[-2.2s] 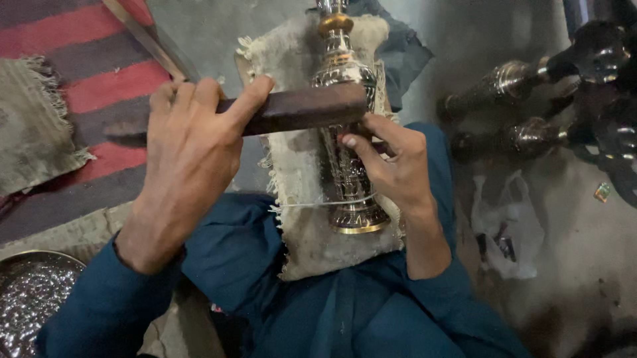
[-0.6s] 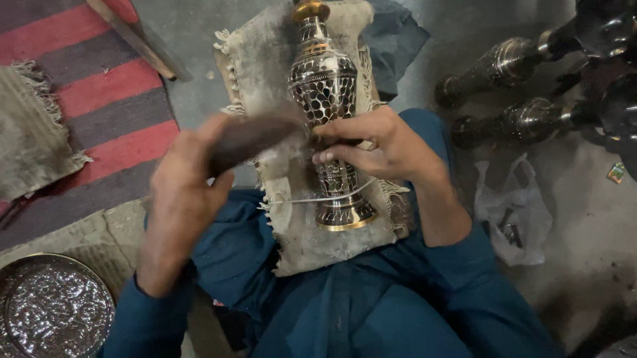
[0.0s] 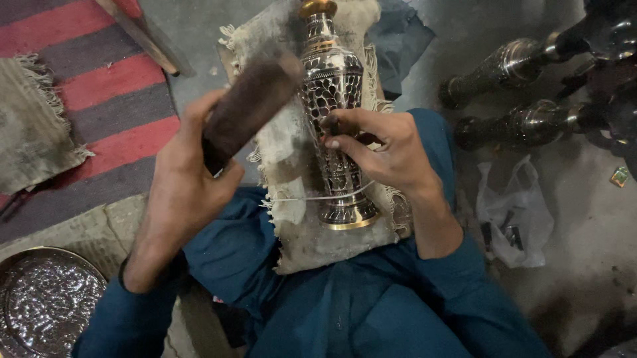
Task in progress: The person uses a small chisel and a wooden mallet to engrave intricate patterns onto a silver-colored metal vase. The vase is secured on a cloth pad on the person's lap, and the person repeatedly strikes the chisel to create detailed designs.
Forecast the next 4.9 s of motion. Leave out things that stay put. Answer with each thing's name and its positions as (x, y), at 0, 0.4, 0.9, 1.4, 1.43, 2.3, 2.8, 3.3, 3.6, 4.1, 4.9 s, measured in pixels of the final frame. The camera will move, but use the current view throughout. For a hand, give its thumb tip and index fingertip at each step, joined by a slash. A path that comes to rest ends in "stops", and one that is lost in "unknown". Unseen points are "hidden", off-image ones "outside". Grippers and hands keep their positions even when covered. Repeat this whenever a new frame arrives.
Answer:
dark wooden mallet stick: (239, 117) (241, 126) (242, 112) (244, 120) (245, 116) (234, 126) (255, 130) (247, 136) (248, 122) (248, 121) (246, 115)
small metal chisel: (334, 126) (337, 128) (331, 125) (333, 128) (331, 128) (349, 126) (342, 134) (336, 139) (338, 131) (337, 132) (342, 130)
left hand: (235, 160)/(219, 93) (225, 146)/(235, 93) (230, 150)/(230, 89) (227, 135)/(237, 81) (228, 141)/(236, 84) (229, 154)/(218, 98) (244, 170)/(236, 113) (221, 152)/(241, 101) (233, 167)/(229, 95) (225, 136)/(241, 84) (232, 115)/(247, 72)
right hand: (332, 142)/(326, 119) (331, 143)/(326, 128) (331, 141)/(327, 116) (332, 142)/(324, 124) (332, 142)/(325, 122) (343, 140)/(336, 123) (342, 147)/(332, 128) (338, 156)/(331, 139) (338, 144)/(333, 120) (336, 144)/(331, 127) (336, 144)/(332, 129)

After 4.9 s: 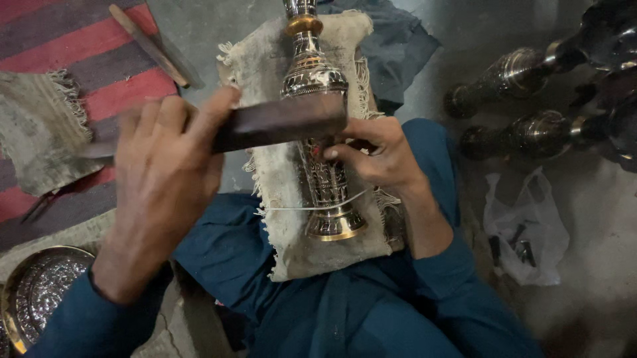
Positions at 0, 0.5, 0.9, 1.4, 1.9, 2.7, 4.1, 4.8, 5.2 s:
dark wooden mallet stick: (229, 130) (242, 118) (239, 115) (223, 136) (244, 201) (235, 209) (243, 186) (216, 170) (221, 170)
small metal chisel: (334, 141) (331, 141) (333, 140) (371, 119) (401, 132) (345, 147) (320, 150) (315, 144) (313, 144)
engraved silver vase: (318, 89) (318, 89) (318, 89) (318, 89) (318, 89) (310, 119) (317, 115) stops
left hand: (223, 129)/(234, 89) (234, 152)/(231, 85) (225, 149)/(226, 82) (213, 167)/(205, 114) (263, 212)/(256, 175) (355, 234)/(356, 225) (239, 212)/(225, 162) (237, 198)/(190, 148) (233, 191)/(199, 143)
right hand: (328, 155)/(324, 141) (332, 154)/(324, 134) (333, 151)/(329, 126) (367, 118)/(362, 111) (394, 135)/(397, 126) (336, 165)/(323, 145) (322, 169)/(304, 160) (318, 155)/(303, 138) (318, 158)/(301, 140)

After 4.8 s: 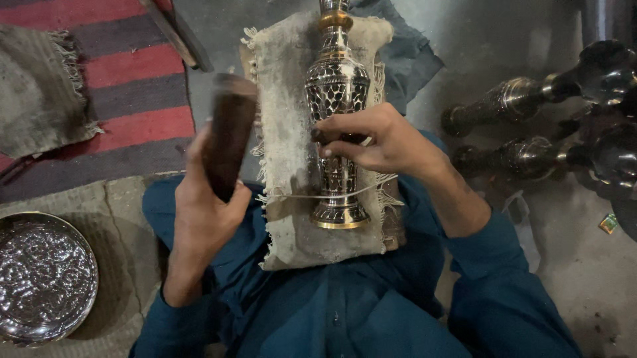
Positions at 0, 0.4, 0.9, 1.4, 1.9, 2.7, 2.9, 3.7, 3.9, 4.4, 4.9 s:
dark wooden mallet stick: (227, 149) (234, 149) (245, 152) (231, 145) (241, 151) (228, 151) (238, 181) (243, 182) (243, 182) (249, 136) (228, 78)
small metal chisel: (326, 137) (326, 137) (327, 139) (324, 138) (326, 140) (360, 122) (407, 114) (375, 133) (370, 138) (365, 135) (366, 144)
left hand: (241, 181)/(205, 123) (239, 174)/(218, 118) (229, 168)/(229, 124) (232, 168)/(212, 115) (223, 167)/(228, 122) (226, 180)/(218, 131) (235, 204)/(236, 161) (295, 213)/(313, 179) (253, 190)/(242, 140) (240, 171)/(244, 112) (259, 83)/(315, 47)
right hand: (328, 148)/(316, 129) (328, 151)/(314, 131) (329, 150)/(320, 138) (327, 151)/(312, 130) (327, 154)/(312, 138) (355, 130)/(346, 118) (405, 120)/(406, 112) (367, 138)/(371, 122) (362, 140)/(369, 126) (353, 140)/(363, 124) (350, 140)/(361, 122)

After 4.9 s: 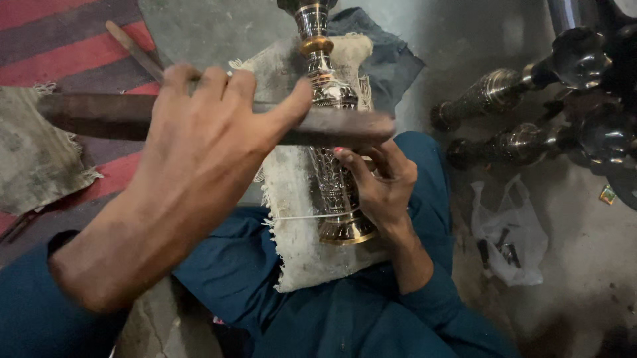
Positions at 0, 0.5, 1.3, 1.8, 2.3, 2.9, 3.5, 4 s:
dark wooden mallet stick: (224, 119) (232, 127) (234, 118) (278, 108) (295, 107) (267, 126) (231, 173) (235, 162)
small metal chisel: (362, 155) (362, 156) (359, 154) (355, 147) (359, 141) (395, 124) (333, 141) (329, 140)
left hand: (252, 117)/(302, 76) (247, 127)/(297, 84) (253, 110)/(298, 77) (260, 117)/(295, 71) (266, 135)/(304, 62) (243, 153)/(268, 91) (249, 207)/(225, 177) (239, 195)/(210, 139)
right hand: (346, 154)/(354, 135) (343, 153)/(349, 136) (344, 153)/(348, 139) (346, 154)/(348, 135) (351, 145)/(354, 130) (391, 127)/(389, 122) (334, 154)/(321, 137) (332, 156)/(321, 134)

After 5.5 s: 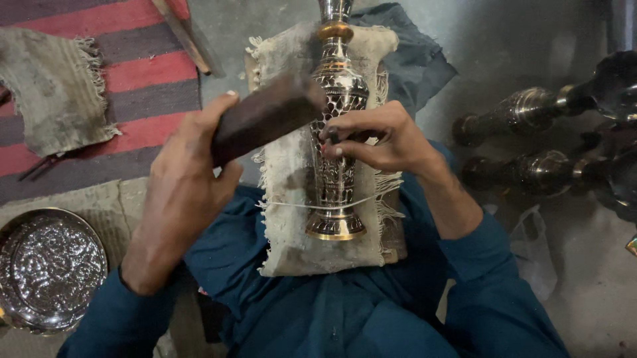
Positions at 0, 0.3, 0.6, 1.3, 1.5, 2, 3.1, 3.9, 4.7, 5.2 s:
dark wooden mallet stick: (244, 129) (240, 140) (240, 125) (242, 136) (238, 122) (215, 147) (213, 142) (243, 138) (241, 134) (229, 124)
small metal chisel: (336, 137) (340, 138) (334, 138) (343, 134) (333, 130) (326, 139) (320, 133) (324, 125) stops
left hand: (235, 162)/(228, 98) (219, 141)/(239, 98) (235, 157)/(227, 93) (221, 153)/(241, 98) (236, 160)/(218, 93) (228, 162)/(195, 109) (231, 163)/(195, 112) (230, 167)/(223, 110) (225, 153)/(224, 106) (234, 153)/(208, 95)
right hand: (336, 151)/(328, 133) (334, 153)/(327, 143) (336, 153)/(326, 135) (337, 146)/(327, 133) (334, 144)/(323, 126) (331, 151)/(313, 130) (324, 146)/(310, 123) (326, 139)/(314, 117) (328, 136)/(316, 115) (329, 135)/(318, 111)

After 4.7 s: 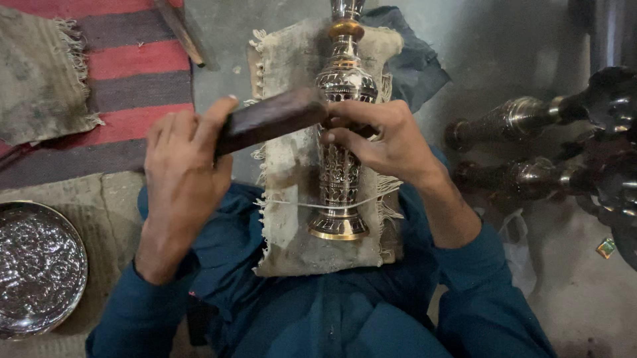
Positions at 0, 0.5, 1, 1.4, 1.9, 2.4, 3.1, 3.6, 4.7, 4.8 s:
dark wooden mallet stick: (244, 129) (233, 119) (246, 130) (243, 129) (232, 127) (221, 132) (264, 102) (269, 96) (274, 77) (268, 83)
small metal chisel: (330, 122) (329, 121) (333, 123) (331, 125) (347, 119) (350, 113) (346, 110) (346, 114) (350, 108) (348, 109)
left hand: (224, 148)/(228, 100) (236, 149)/(215, 87) (228, 152)/(236, 99) (224, 145)/(230, 98) (223, 153)/(214, 103) (265, 159)/(238, 119) (234, 135)/(261, 77) (249, 123)/(262, 64) (252, 127)/(254, 48) (235, 124)/(258, 53)
right hand: (332, 135)/(321, 114) (334, 134)/(324, 110) (335, 133)/(323, 110) (334, 134)/(324, 110) (344, 130)/(335, 116) (347, 126)/(344, 106) (346, 126)/(342, 103) (342, 130)/(339, 110) (345, 121)/(340, 102) (344, 120)/(338, 99)

